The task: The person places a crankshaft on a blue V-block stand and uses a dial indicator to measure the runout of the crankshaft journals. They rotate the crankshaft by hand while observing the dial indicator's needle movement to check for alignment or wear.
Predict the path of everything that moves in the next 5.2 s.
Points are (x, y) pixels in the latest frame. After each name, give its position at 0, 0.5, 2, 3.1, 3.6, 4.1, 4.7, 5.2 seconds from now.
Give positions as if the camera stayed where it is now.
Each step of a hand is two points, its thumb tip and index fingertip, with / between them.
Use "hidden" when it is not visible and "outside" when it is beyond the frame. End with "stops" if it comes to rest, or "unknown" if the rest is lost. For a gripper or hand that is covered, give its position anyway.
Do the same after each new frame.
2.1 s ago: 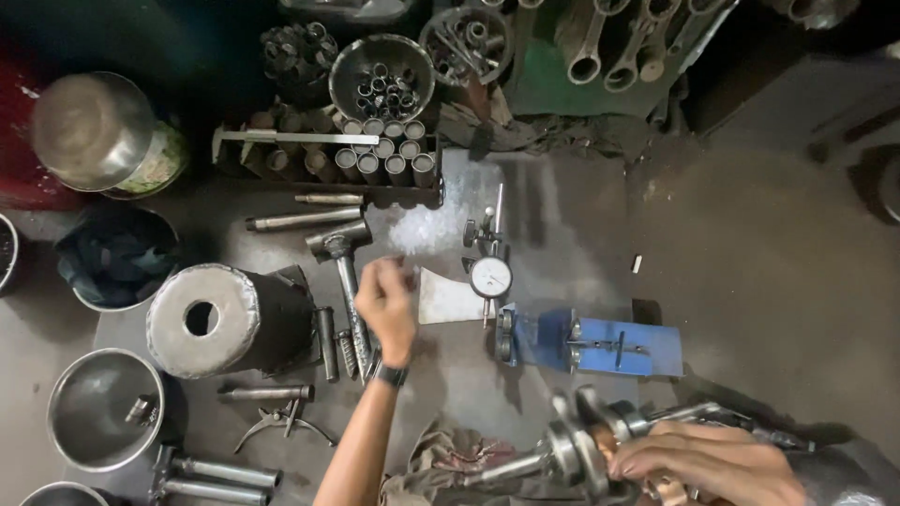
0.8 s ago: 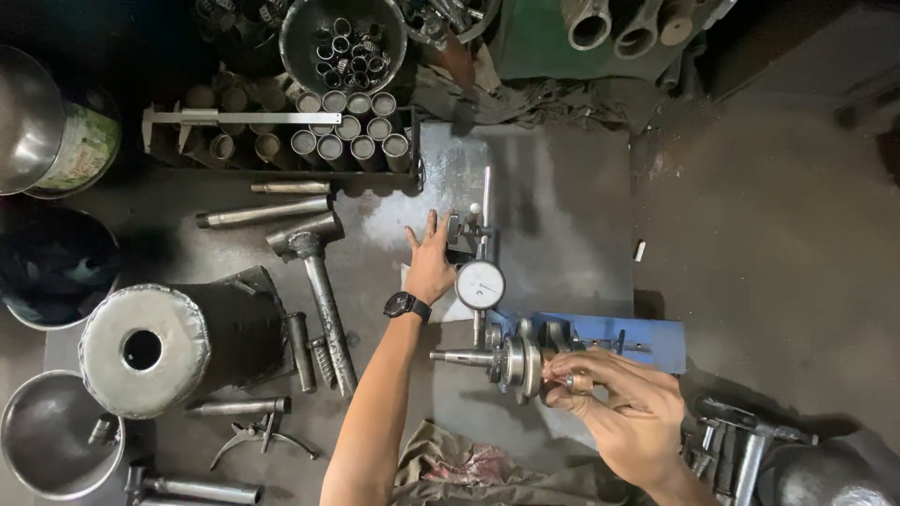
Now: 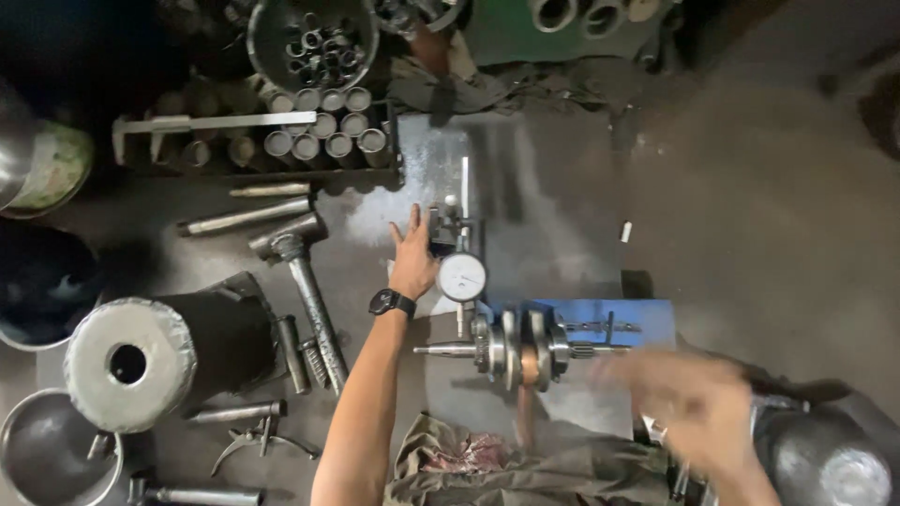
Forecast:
steel crankshaft with connecting rod: (520, 349) (516, 351) (527, 350) (523, 350) (521, 348) (540, 435) (760, 467) outside
left hand: (435, 257)/(430, 207) (433, 250)/(434, 205) (446, 256)/(431, 208) (437, 289)/(407, 244) (461, 364)/(464, 362) (436, 396)/(488, 398) outside/(877, 436) (554, 368)/(558, 334)
right hand: (624, 388)/(614, 357) (591, 346)/(589, 364) (592, 366)/(587, 343) (596, 356)/(584, 324) (596, 340)/(583, 338) (682, 426)/(632, 413) (782, 438)/(704, 404) outside

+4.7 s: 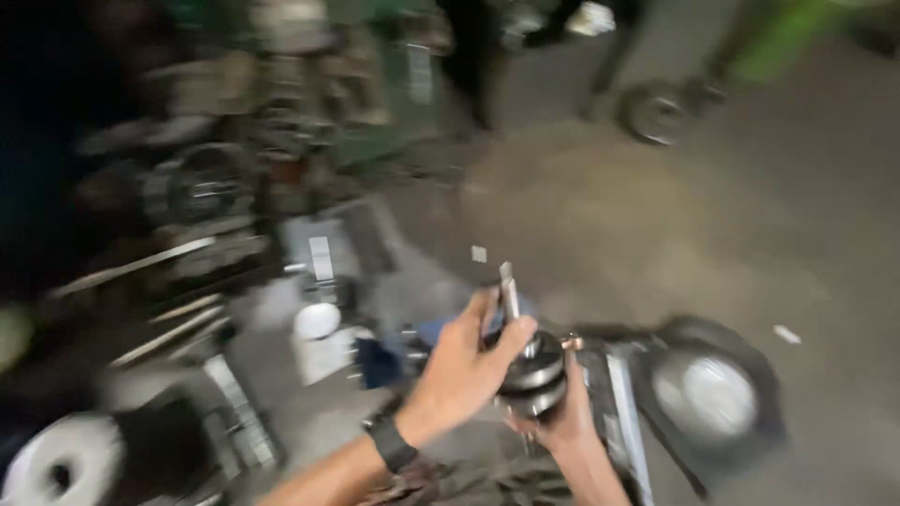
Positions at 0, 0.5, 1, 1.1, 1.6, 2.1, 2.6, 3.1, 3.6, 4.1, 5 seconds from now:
steel crankshaft with connecting rod: (529, 372) (860, 356) (737, 377) (701, 378) (415, 391) (378, 365) (378, 360) (384, 360) (396, 365) stops
left hand: (509, 317)/(505, 308) (404, 362)/(407, 338) (408, 384)/(417, 362) (443, 394)/(452, 373) (357, 416)/(350, 392) (346, 390)/(350, 387) (351, 385)/(353, 381) (351, 387)/(346, 374) (363, 388)/(354, 365) stops
right hand: (569, 355)/(526, 354) (864, 368)/(867, 382) (721, 375)/(749, 360) (693, 393)/(717, 368) (477, 414)/(461, 341) (417, 354)/(389, 309) (391, 348)/(389, 310) (431, 336)/(420, 313) (451, 349)/(452, 355) (444, 355)/(442, 340) (454, 345)/(455, 349)

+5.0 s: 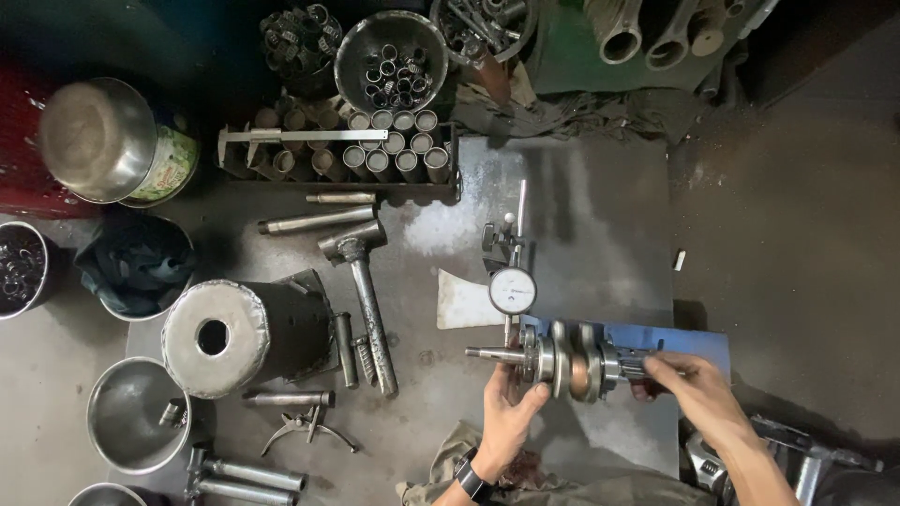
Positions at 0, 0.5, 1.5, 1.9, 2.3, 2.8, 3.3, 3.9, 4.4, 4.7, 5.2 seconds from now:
steel crankshaft with connecting rod: (574, 360) (574, 362) (738, 490) outside outside outside (677, 448) (588, 372) (584, 366) stops
left hand: (546, 388)/(525, 343) (522, 376)/(515, 350) (792, 432)/(793, 436) (729, 437)/(730, 393) (635, 368)/(632, 342) (712, 463)/(724, 435) (603, 441)/(605, 409) (526, 379)/(531, 376) (526, 369)/(530, 366) (541, 380)/(517, 336) (548, 385)/(530, 343)
right hand: (648, 368)/(641, 369) (642, 373)/(635, 357) (780, 477)/(713, 414) outside outside outside outside/(728, 400) (645, 388)/(631, 311) (628, 374)/(620, 309) (658, 362)/(652, 360) (647, 377)/(644, 374)

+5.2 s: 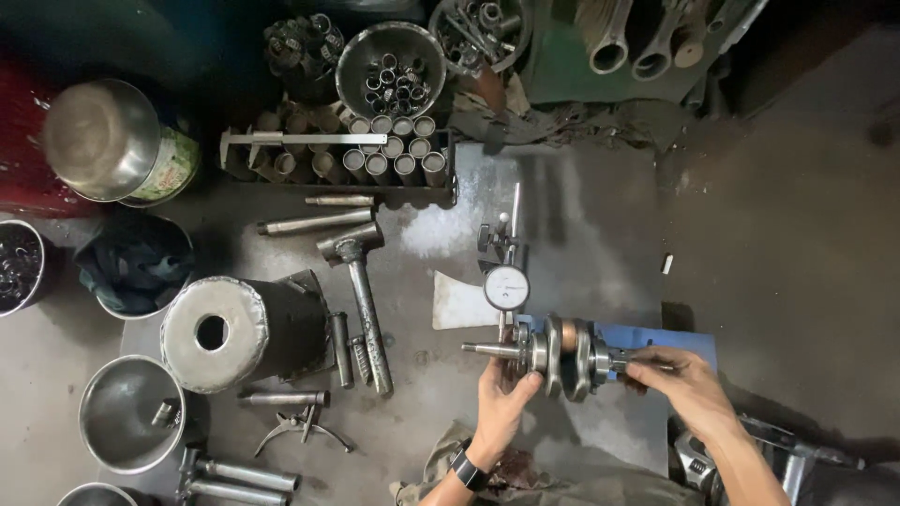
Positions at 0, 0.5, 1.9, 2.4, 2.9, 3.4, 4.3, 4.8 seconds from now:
steel crankshaft with connecting rod: (567, 357) (566, 359) (566, 355) (567, 358) (564, 357) (569, 380) (779, 432) outside
left hand: (536, 375)/(519, 337) (538, 380)/(521, 342) (537, 379)/(522, 343) (537, 378)/(520, 340) (536, 378)/(519, 338) (511, 373)/(515, 365) outside/(894, 388) (590, 363)/(597, 328)
right hand: (631, 370)/(628, 367) (641, 355)/(632, 368) (634, 365)/(628, 362) (625, 380)/(625, 354) (629, 374)/(627, 366) (652, 401)/(653, 383) (836, 453)/(771, 415) outside

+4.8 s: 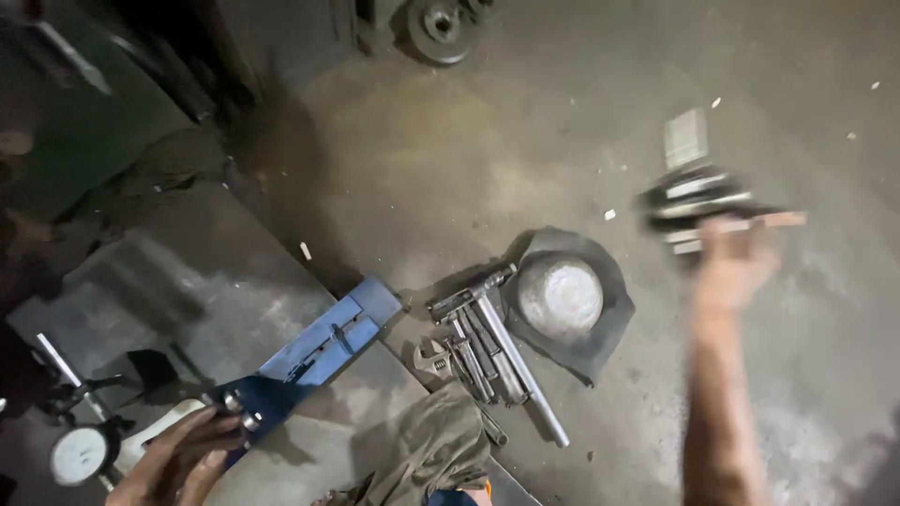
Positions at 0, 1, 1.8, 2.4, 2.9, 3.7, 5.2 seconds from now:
steel crankshaft with connecting rod: (699, 205) (368, 430) (195, 462) (217, 447) (225, 445) (227, 441) (238, 436)
left hand: (220, 446)/(210, 409) (297, 480)/(300, 451) outside/(173, 499) (173, 504)/(166, 485) (197, 493)/(180, 463) (200, 497)/(181, 467) (200, 501)/(186, 467)
right hand: (705, 229)/(726, 231) (429, 442)/(386, 341) (230, 437)/(174, 399) (261, 384)/(256, 372) (281, 397)/(290, 398) (287, 402)/(287, 388) (302, 388)/(307, 380)

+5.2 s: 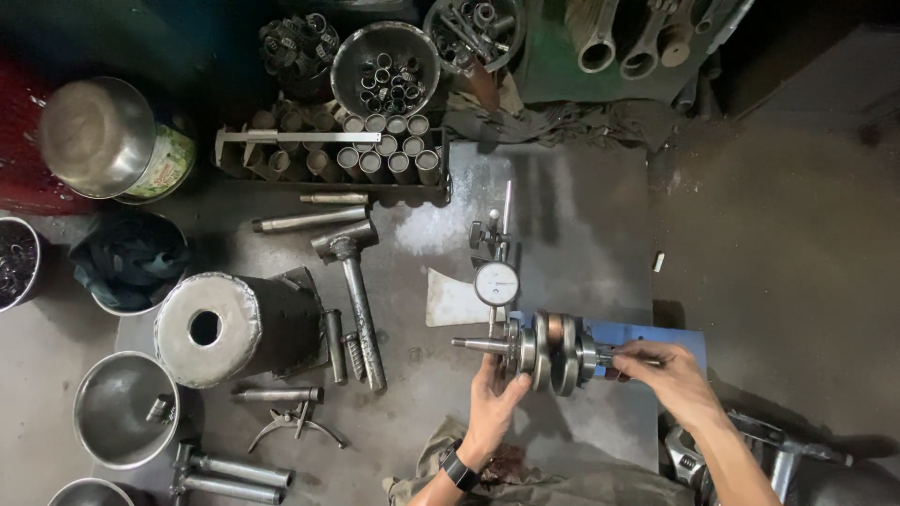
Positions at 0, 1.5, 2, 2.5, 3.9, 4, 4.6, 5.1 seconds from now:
steel crankshaft with connecting rod: (554, 353) (556, 349) (554, 350) (552, 359) outside outside outside (671, 437)
left hand: (528, 377)/(513, 338) (528, 378)/(511, 337) (526, 378)/(512, 338) (500, 359)/(506, 360) (592, 363)/(593, 338) (585, 350)/(583, 331) (666, 440)/(668, 412) (598, 433)/(596, 396)
right hand: (618, 365)/(616, 361) (619, 370)/(613, 348) (620, 360)/(616, 362) (627, 372)/(626, 362) outside outside outside outside/(721, 396)

